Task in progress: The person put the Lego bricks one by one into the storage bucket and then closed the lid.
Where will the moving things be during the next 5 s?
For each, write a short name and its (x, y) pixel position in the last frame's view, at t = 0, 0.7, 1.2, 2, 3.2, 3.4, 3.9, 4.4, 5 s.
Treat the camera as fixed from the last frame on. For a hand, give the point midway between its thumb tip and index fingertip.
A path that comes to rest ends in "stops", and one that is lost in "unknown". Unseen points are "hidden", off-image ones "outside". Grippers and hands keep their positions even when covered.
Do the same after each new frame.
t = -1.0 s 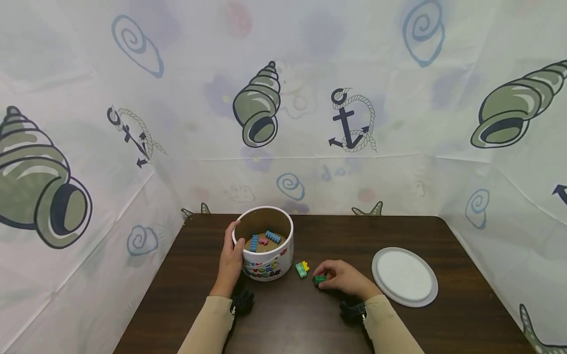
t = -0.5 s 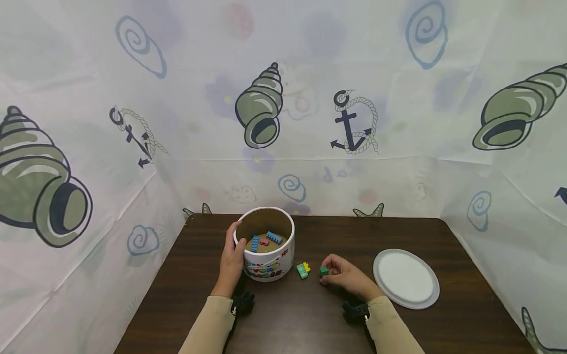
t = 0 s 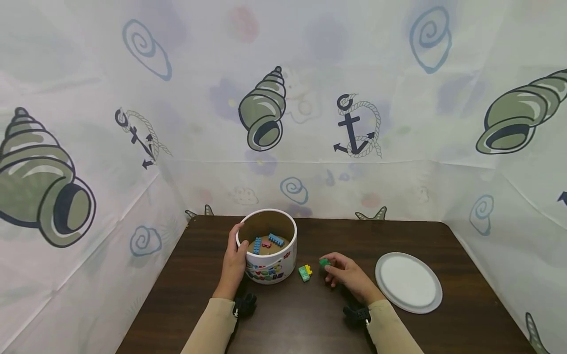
dark green Lego brick: (325, 263) (304, 227) (287, 208) (266, 207) (267, 252) stops
right hand: (315, 263) (297, 231) (279, 214) (262, 211) (290, 217) (299, 222) (308, 237) (310, 253) (299, 267)

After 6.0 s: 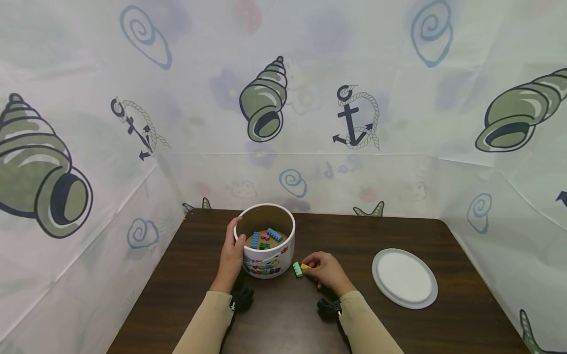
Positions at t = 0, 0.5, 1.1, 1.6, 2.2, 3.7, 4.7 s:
yellow Lego brick: (305, 266) (305, 261) (311, 251) (304, 226) (284, 207) (273, 236) (273, 236)
right hand: (295, 267) (297, 263) (303, 252) (297, 228) (277, 210) (270, 213) (293, 243)

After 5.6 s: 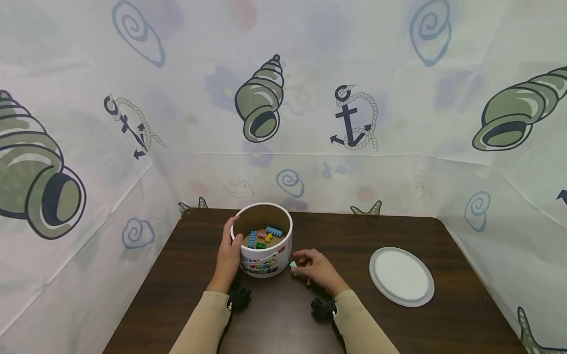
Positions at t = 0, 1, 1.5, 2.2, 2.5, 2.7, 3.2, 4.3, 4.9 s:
light green Lego brick: (294, 267) (307, 258) (312, 240) (283, 201) (269, 208) (269, 209) (266, 244) stops
left hand: (233, 225) (234, 223) (234, 223) (234, 224) (234, 224) (234, 224) (234, 224) (230, 235) (364, 287)
right hand: (285, 263) (293, 257) (304, 236) (271, 201) (260, 207) (261, 205) (261, 207) (309, 232) unknown

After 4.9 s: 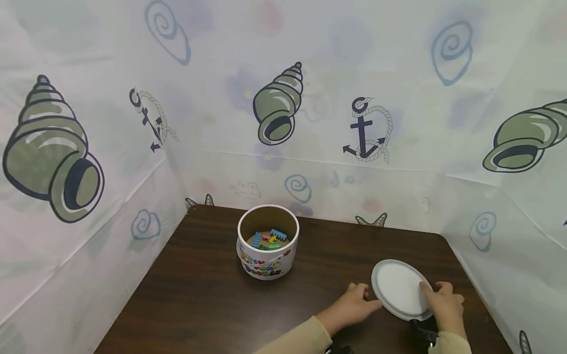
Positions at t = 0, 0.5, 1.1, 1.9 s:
white round bucket lid: (404, 289) (402, 290) (367, 241) (272, 224)
left hand: (368, 298) (373, 291) (329, 242) (239, 217)

